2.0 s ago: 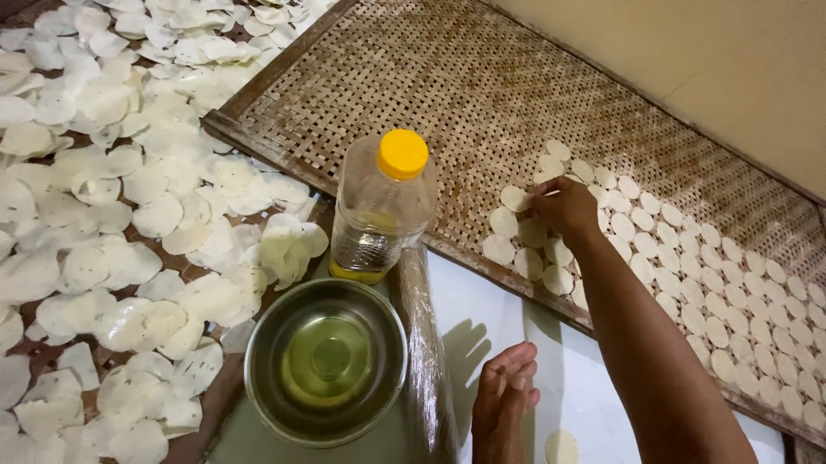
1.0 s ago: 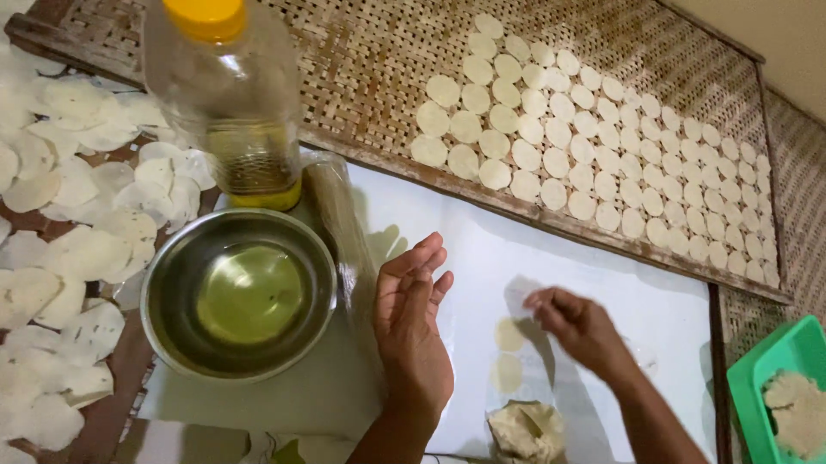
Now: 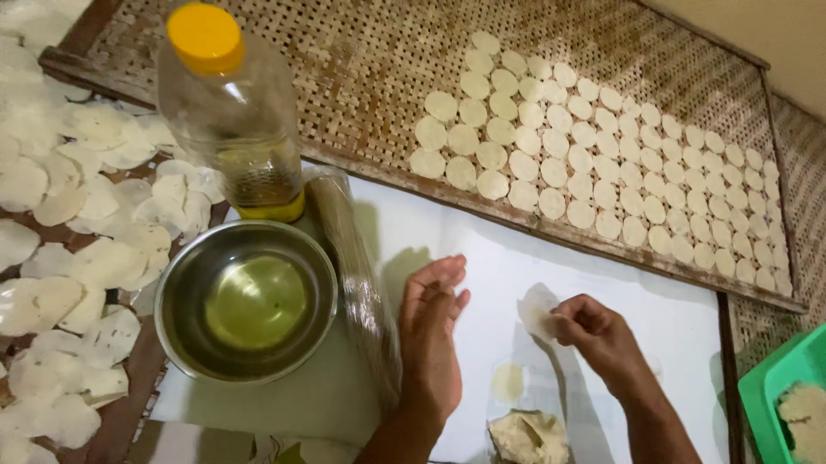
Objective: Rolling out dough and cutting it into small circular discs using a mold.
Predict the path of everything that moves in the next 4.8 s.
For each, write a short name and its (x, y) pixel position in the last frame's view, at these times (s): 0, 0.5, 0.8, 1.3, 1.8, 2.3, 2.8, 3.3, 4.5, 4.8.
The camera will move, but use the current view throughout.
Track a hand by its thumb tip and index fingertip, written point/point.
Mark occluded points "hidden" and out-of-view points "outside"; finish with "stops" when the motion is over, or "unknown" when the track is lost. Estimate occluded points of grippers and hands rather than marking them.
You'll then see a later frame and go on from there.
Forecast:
thin round dough disc: (538, 313) (513, 299) (521, 306) (513, 296) (506, 315) (514, 317) (510, 125) (431, 60) (447, 70) (443, 71)
left hand: (452, 287)/(452, 265) (455, 294)/(471, 274) (465, 302)/(474, 280) (484, 305)/(488, 289) (496, 306)/(497, 299) (489, 301)/(501, 299) (482, 297)/(484, 277) (499, 313)/(501, 298) (493, 320)/(496, 304) (458, 292)/(472, 286)
right hand: (557, 321)/(555, 323) (544, 296)/(537, 291) (548, 292)/(516, 276) (538, 299)/(523, 261) (537, 292)/(515, 264) (533, 289)/(518, 285) (521, 127)/(510, 124) (456, 63)/(454, 56) (468, 65)/(468, 63) (534, 104)/(529, 116)

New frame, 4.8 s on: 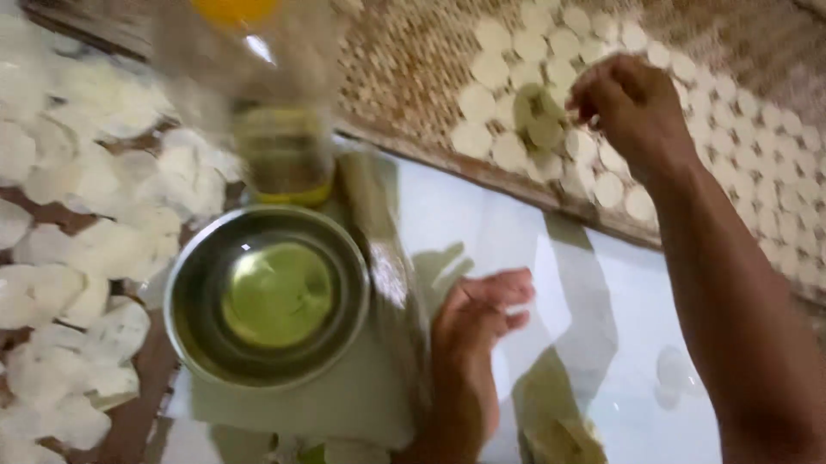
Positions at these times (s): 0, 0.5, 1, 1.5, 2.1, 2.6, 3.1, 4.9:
thin round dough disc: (542, 393) (542, 393) (539, 403) (576, 373) (569, 334) (563, 356) (559, 345) (488, 17)
left hand: (497, 311)/(511, 302) (506, 298)/(515, 288) (523, 302)/(521, 292) (516, 313)/(507, 282) (510, 321)/(527, 295) (524, 317)/(536, 295) (528, 312)/(539, 292) unknown
right hand: (593, 86)/(583, 100) (596, 369)/(586, 369) (528, 413)/(538, 392) (585, 369)/(586, 370) (608, 327)/(596, 325) (617, 332)/(587, 328) (592, 319)/(569, 308) (509, 16)/(511, 13)

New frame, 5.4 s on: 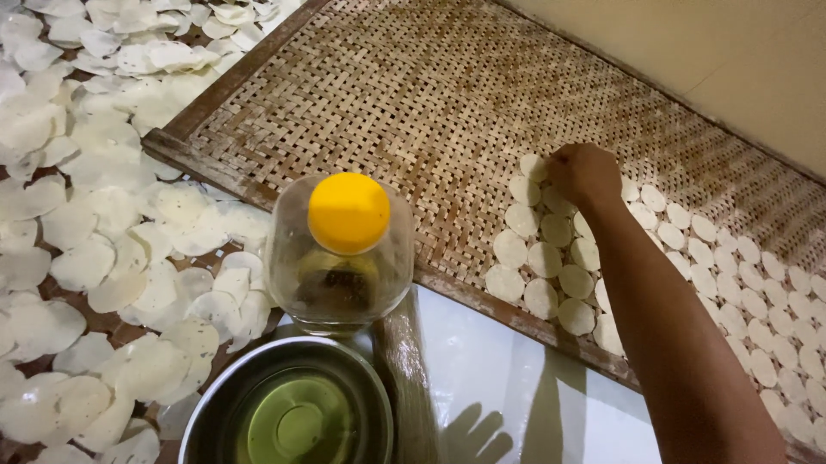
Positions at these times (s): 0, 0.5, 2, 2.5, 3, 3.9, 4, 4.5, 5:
thin round dough disc: (534, 168) (578, 167) stops
right hand: (550, 167)/(553, 161) (645, 242)/(636, 252) outside outside outside outside outside outside outside

